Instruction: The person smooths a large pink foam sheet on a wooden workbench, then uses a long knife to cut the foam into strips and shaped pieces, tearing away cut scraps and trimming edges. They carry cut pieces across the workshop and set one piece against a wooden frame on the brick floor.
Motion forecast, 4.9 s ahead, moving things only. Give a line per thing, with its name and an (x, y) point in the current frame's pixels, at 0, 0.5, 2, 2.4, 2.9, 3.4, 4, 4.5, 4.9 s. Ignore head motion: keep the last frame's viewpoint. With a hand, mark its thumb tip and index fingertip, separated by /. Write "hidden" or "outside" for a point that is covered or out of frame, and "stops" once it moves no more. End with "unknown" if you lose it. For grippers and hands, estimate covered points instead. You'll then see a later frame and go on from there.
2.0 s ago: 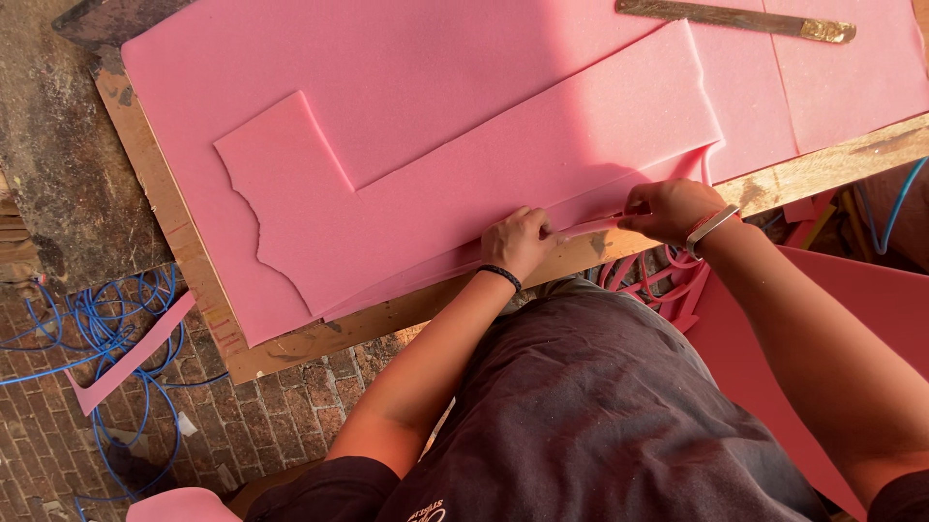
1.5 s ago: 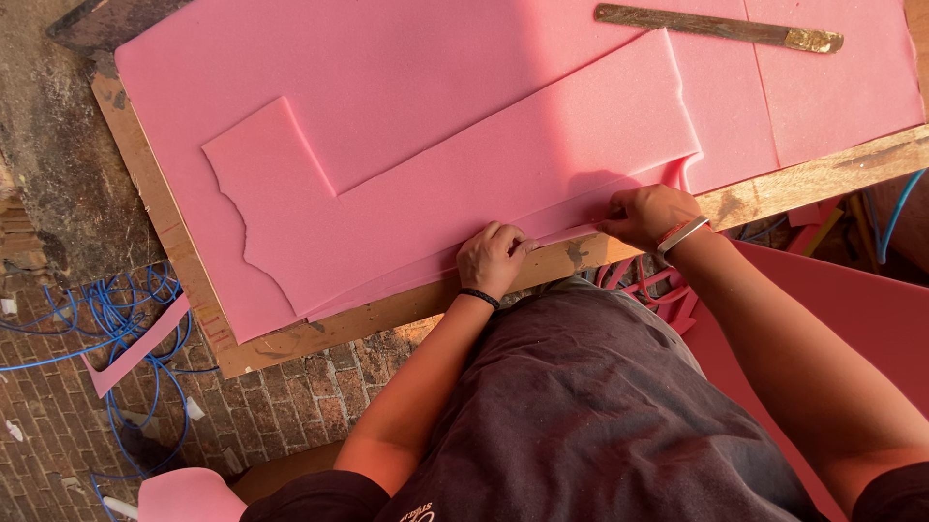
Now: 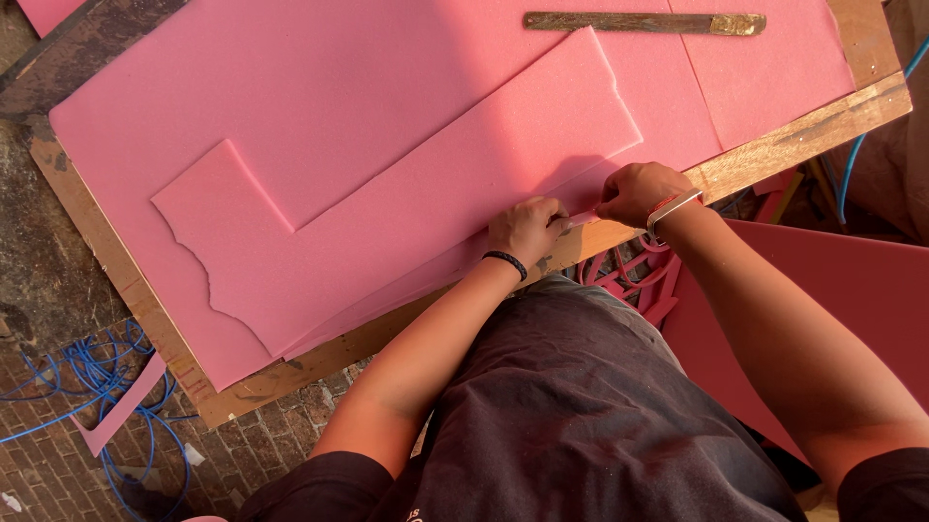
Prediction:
left hand: (567, 222)/(560, 217) (571, 217)/(555, 210) (595, 201)/(586, 191) (610, 198)/(598, 185) (584, 261)/(586, 210) (456, 285)/(443, 247) (340, 332)/(324, 303) (314, 341)/(305, 317) (339, 332)/(344, 312)
right hand: (602, 213)/(609, 206) (596, 205)/(610, 194) (625, 203)/(635, 191) (651, 190)/(663, 187) (695, 210)/(710, 203) (493, 221)/(493, 202) (390, 299)/(384, 257) (367, 284)/(392, 260) (366, 235)/(334, 266)

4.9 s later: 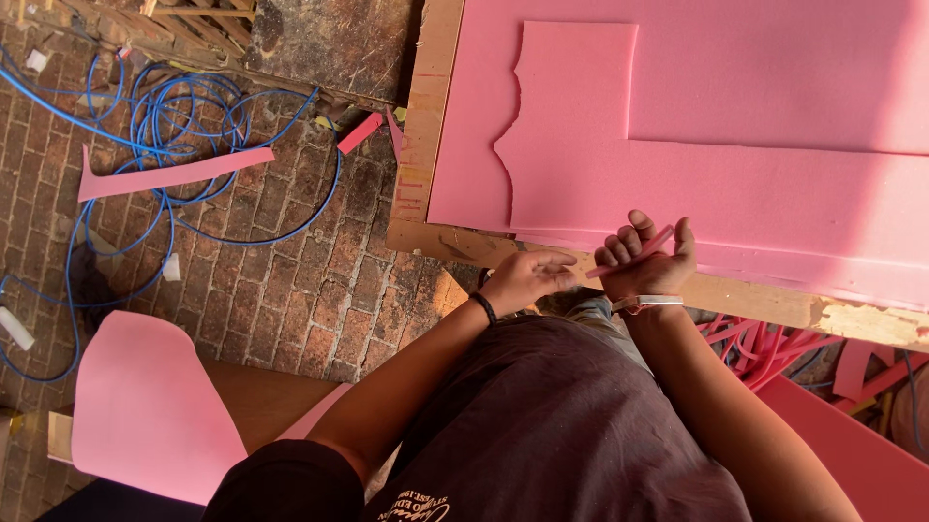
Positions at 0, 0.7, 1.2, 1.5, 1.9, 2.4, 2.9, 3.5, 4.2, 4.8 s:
L-shaped pink foam piece: (697, 191) (697, 191) (697, 191) (697, 191) (680, 195) (722, 210) (761, 213) (730, 191) (489, 162) (279, 476)
long flat knife: outside outside outside outside outside outside outside outside (776, 194) (488, 297)
short thin pink foam strip: (639, 254) (541, 259) (549, 247) (563, 242) (662, 247) (821, 283) outside outside (818, 211) (526, 305)
left hand: (570, 277)/(573, 263) (541, 259)/(541, 254) (492, 235)/(447, 193) (522, 212)/(490, 157) (549, 204)/(521, 162) (639, 209)/(619, 153) (669, 270)/(687, 196) (609, 204)/(561, 169) (399, 232)/(375, 236) (312, 428)/(295, 441)
right hand: (687, 218)/(633, 222) (550, 266)/(547, 259) (566, 249)/(562, 244) (579, 253)/(578, 242) (636, 266)/(638, 254) (778, 273)/(775, 269) (925, 287)/(920, 273) outside (757, 212)/(754, 218) (508, 308)/(506, 307)

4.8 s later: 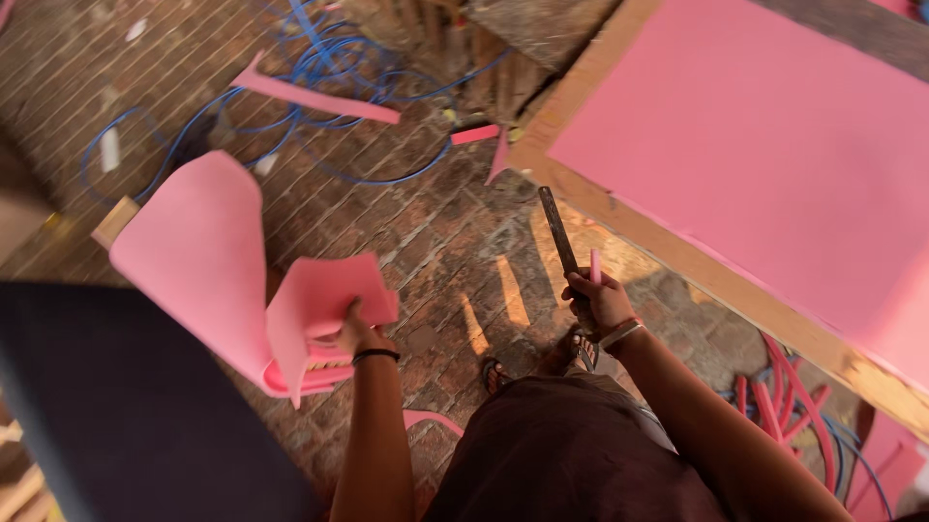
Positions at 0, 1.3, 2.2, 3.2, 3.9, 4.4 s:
L-shaped pink foam piece: (322, 304) (188, 391) outside outside stops
long flat knife: (565, 254) (201, 316) (204, 339) (150, 261) (110, 262) (79, 422)
short thin pink foam strip: (595, 271) (226, 327) hidden hidden hidden hidden
left hand: (357, 297)/(330, 306) (248, 383)/(254, 387) outside (136, 407)/(141, 402) (127, 400)/(134, 399) (173, 516)/(183, 518)
right hand: (574, 275)/(569, 277) (213, 340)/(217, 332) (215, 355)/(218, 350) (168, 268)/(169, 275) (144, 269)/(143, 270) (109, 404)/(116, 411)

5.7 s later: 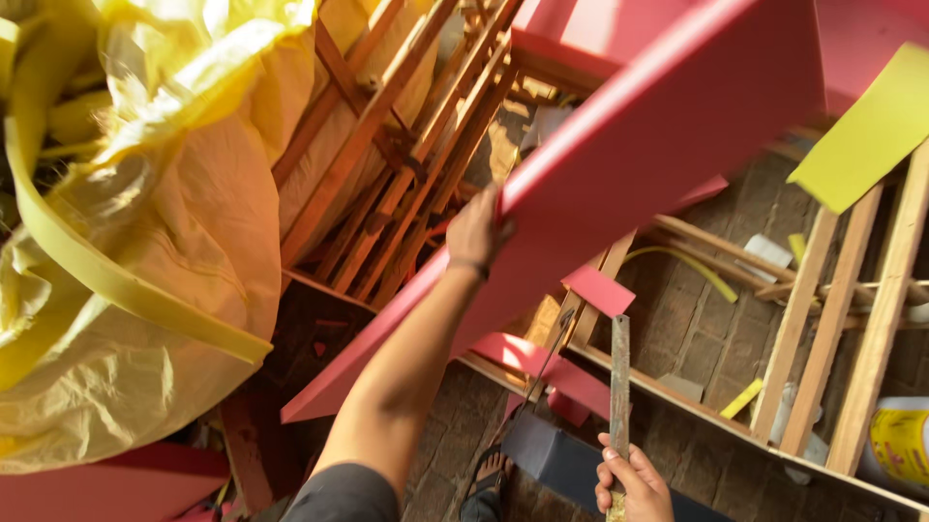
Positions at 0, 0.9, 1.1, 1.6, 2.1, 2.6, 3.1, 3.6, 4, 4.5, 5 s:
long flat knife: (620, 413) (718, 517) outside outside outside outside outside outside outside outside hidden
long thick pink foam slab: (595, 174) (545, 202) stops
left hand: (508, 223)/(492, 186) (517, 458)/(516, 438) outside/(579, 497) outside outside outside outside outside outside outside outside
right hand: (610, 453)/(601, 437) outside outside outside outside outside outside outside outside outside outside

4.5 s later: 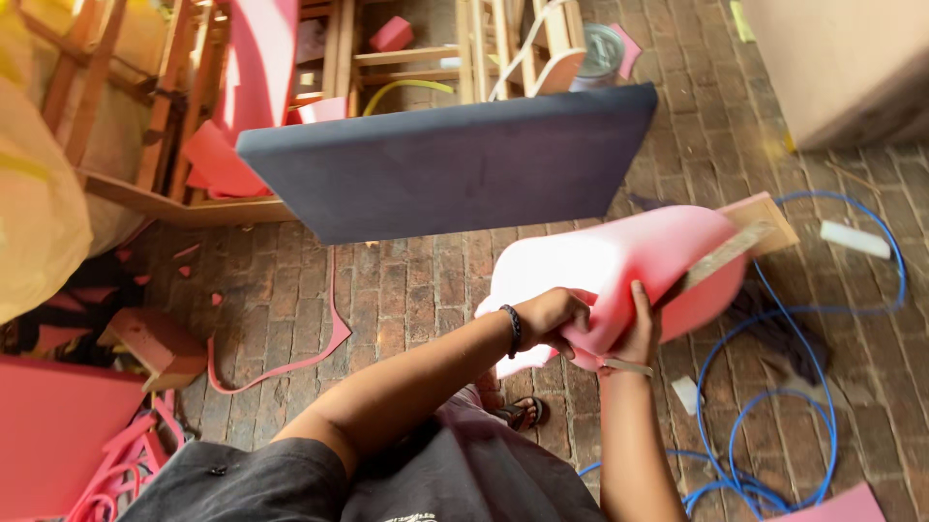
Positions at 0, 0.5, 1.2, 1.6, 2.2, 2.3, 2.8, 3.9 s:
long flat knife: (700, 270) (629, 94) outside (367, 1) outside outside hidden (99, 301)
wide curved pink foam sheet: (624, 276) (651, 187) (492, 29) (371, 65) (393, 138) (432, 121) outside hidden
left hand: (583, 322)/(596, 310) (501, 245)/(530, 194) (280, 83)/(279, 6) (338, 148)/(343, 121) (326, 141)/(333, 139) (332, 141)/(339, 140) (343, 121)/(350, 124) (170, 400)/(176, 393)
right hand: (639, 283)/(634, 265) (546, 168)/(560, 140) outside (349, 70)/(355, 58) (409, 38)/(410, 40) outside (638, 23)/(636, 21) (157, 293)/(158, 301)

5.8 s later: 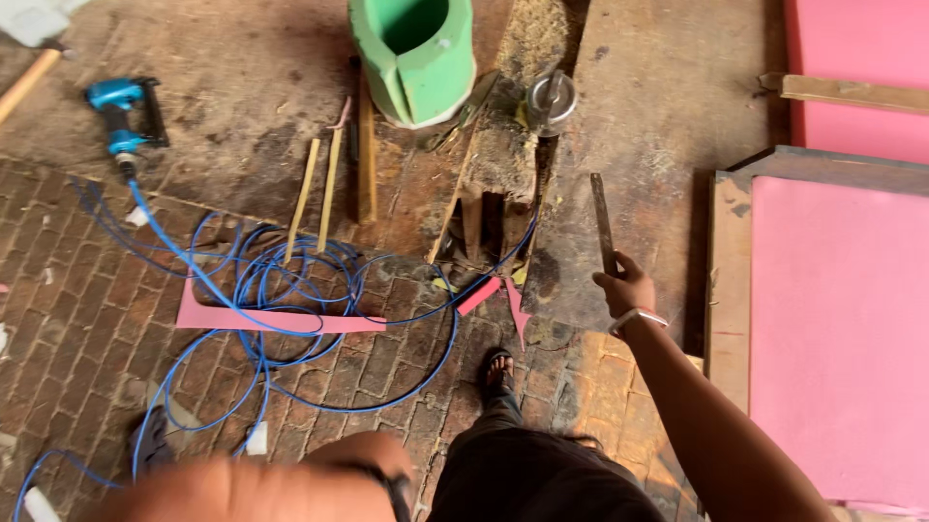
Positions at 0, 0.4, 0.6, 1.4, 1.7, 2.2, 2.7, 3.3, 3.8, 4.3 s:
wooden panel covered in pink foam: (842, 334) (842, 334) (842, 334) (842, 334) (842, 334) (842, 334) (842, 334) outside (892, 422) (923, 398)
left hand: outside/(358, 502) (517, 278)/(526, 301) (553, 307)/(557, 326) (769, 518)/(760, 513) outside outside/(766, 508) (770, 485)/(760, 450) (838, 393)/(847, 351) (916, 285)/(895, 248) (878, 287)/(856, 261)
right hand: (595, 276)/(613, 252) (590, 256)/(613, 241) (635, 318)/(646, 309) outside (824, 520)/(810, 511) outside outside outside outside outside

